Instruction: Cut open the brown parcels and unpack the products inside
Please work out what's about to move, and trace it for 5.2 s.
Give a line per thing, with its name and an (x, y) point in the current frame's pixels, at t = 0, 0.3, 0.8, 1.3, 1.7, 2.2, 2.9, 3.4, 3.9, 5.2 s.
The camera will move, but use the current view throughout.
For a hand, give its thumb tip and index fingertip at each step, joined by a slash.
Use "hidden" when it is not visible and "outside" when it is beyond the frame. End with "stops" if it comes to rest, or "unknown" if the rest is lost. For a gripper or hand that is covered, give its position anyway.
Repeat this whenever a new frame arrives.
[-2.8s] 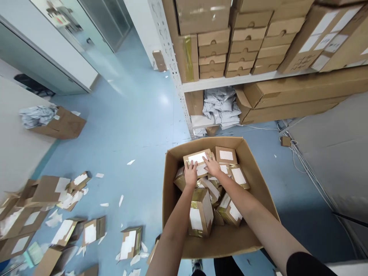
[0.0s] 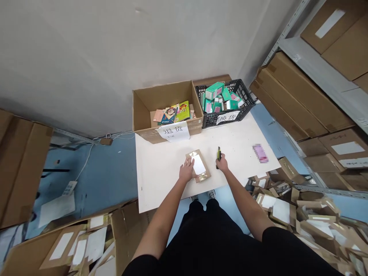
small brown parcel with white label: (198, 166) (197, 166) (197, 165) (201, 163) (207, 163) (207, 163) (208, 163) (210, 162) stops
black and yellow utility knife: (219, 157) (195, 160) (195, 165) (213, 179) (224, 155) (237, 165) (243, 168) (223, 148) (234, 156) (240, 165)
left hand: (197, 176)/(195, 159) (199, 175)/(195, 158) (198, 175)/(196, 159) (202, 172)/(197, 158) (214, 172)/(203, 165) (215, 171)/(213, 161) (214, 168)/(213, 160) (208, 172)/(202, 167) (215, 177)/(214, 159) (220, 170)/(214, 160)
right hand: (218, 161)/(220, 153) (199, 162)/(197, 153) (200, 171)/(199, 161) (218, 182)/(213, 173) (215, 159)/(222, 150) (227, 159)/(228, 161) (228, 163)/(231, 166) (212, 152)/(217, 149) (221, 163)/(226, 159) (231, 164)/(231, 169)

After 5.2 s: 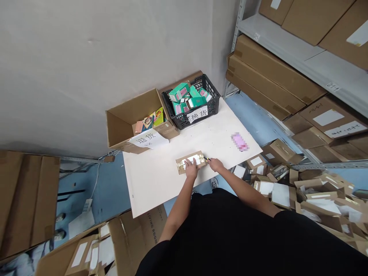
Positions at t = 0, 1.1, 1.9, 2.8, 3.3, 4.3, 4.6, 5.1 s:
small brown parcel with white label: (191, 162) (189, 163) (161, 176) (166, 173) (170, 173) (182, 163) stops
black and yellow utility knife: (209, 160) (199, 157) (172, 174) (164, 170) (183, 189) (203, 161) (201, 162) (194, 159)
left hand: (200, 167)/(194, 158) (191, 173)/(188, 167) (160, 184)/(157, 171) (169, 183)/(164, 168) (171, 182)/(164, 168) (188, 167)/(185, 158) (187, 167)/(184, 159) (181, 163)/(175, 157)
right hand: (207, 159)/(210, 164) (198, 150)/(196, 153) (167, 168)/(168, 171) (161, 172)/(164, 166) (182, 192)/(182, 189) (197, 156)/(199, 159) (192, 158)/(198, 162) (189, 162)/(194, 161)

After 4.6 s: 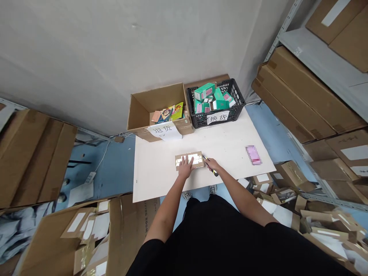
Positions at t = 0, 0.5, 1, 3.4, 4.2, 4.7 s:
small brown parcel with white label: (190, 160) (191, 160) (198, 162) (192, 162) (190, 161) (210, 153)
black and yellow utility knife: (210, 166) (204, 160) (211, 159) (205, 156) (224, 162) (231, 156)
left hand: (194, 167)/(193, 158) (190, 162)/(185, 154) (192, 169)/(199, 159) (194, 169)/(184, 158) (190, 163)/(181, 160) (211, 157)/(200, 155)
right hand: (202, 160)/(207, 164) (198, 163)/(203, 162) (203, 159)/(208, 158) (199, 156)/(204, 155) (222, 158)/(224, 157) (212, 155)/(216, 146)

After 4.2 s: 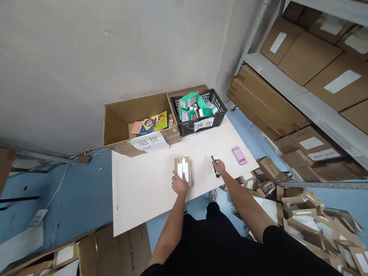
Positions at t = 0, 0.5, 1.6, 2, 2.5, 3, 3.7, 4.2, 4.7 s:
small brown parcel with white label: (183, 171) (203, 160) (203, 162) (191, 167) (182, 173) (178, 177) (176, 177) (179, 176) (181, 176)
black and yellow utility knife: (216, 166) (221, 160) stops
left hand: (183, 173)/(173, 172) (204, 163)/(192, 163) (198, 165)/(194, 165) (187, 173)/(188, 175) (176, 182)/(178, 173) (187, 189)/(185, 194) (178, 192)/(180, 194) stops
right hand: (214, 163)/(215, 161) (204, 161)/(206, 152) (240, 150)/(243, 147) (191, 173)/(195, 160) (193, 172)/(194, 165) (187, 171)/(187, 173) (176, 165)/(172, 162) (174, 169)/(176, 166) (176, 172)/(178, 166)

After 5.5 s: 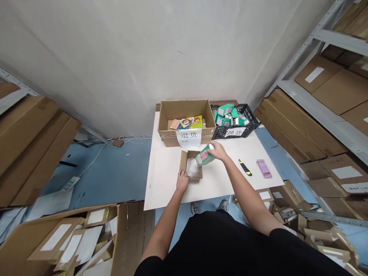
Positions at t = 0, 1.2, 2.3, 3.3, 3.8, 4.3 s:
green and pink product box: (205, 156) (216, 166) (217, 166) (222, 170) stops
white tumbler with silver lid: hidden hidden (221, 160) (232, 128) (233, 129) (232, 136)
left hand: (188, 178)/(191, 179) (212, 161)/(210, 152) (219, 175)/(214, 162) (240, 123)/(222, 101) (239, 127)/(222, 103) (238, 131)/(225, 109)
right hand: (208, 150)/(206, 146) (216, 174)/(216, 163) (221, 161)/(223, 155) (230, 146)/(240, 120) (229, 148)/(242, 122) (231, 148)/(240, 127)

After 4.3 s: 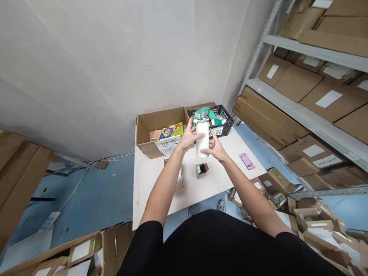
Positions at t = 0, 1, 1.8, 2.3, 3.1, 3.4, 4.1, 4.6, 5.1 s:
white tumbler with silver lid: (202, 139) (203, 159) (202, 169) hidden hidden hidden hidden hidden hidden
left hand: (205, 133)/(192, 115) (204, 156)/(198, 149) (207, 174)/(202, 165) (199, 169)/(197, 163) (198, 168)/(199, 165) unknown
right hand: (201, 150)/(209, 129) (207, 170)/(207, 171) (205, 168)/(207, 172) (204, 171)/(203, 167) (203, 172)/(201, 167) (203, 173)/(199, 168) (204, 173)/(205, 168) (205, 171)/(205, 167) (203, 170)/(205, 165)

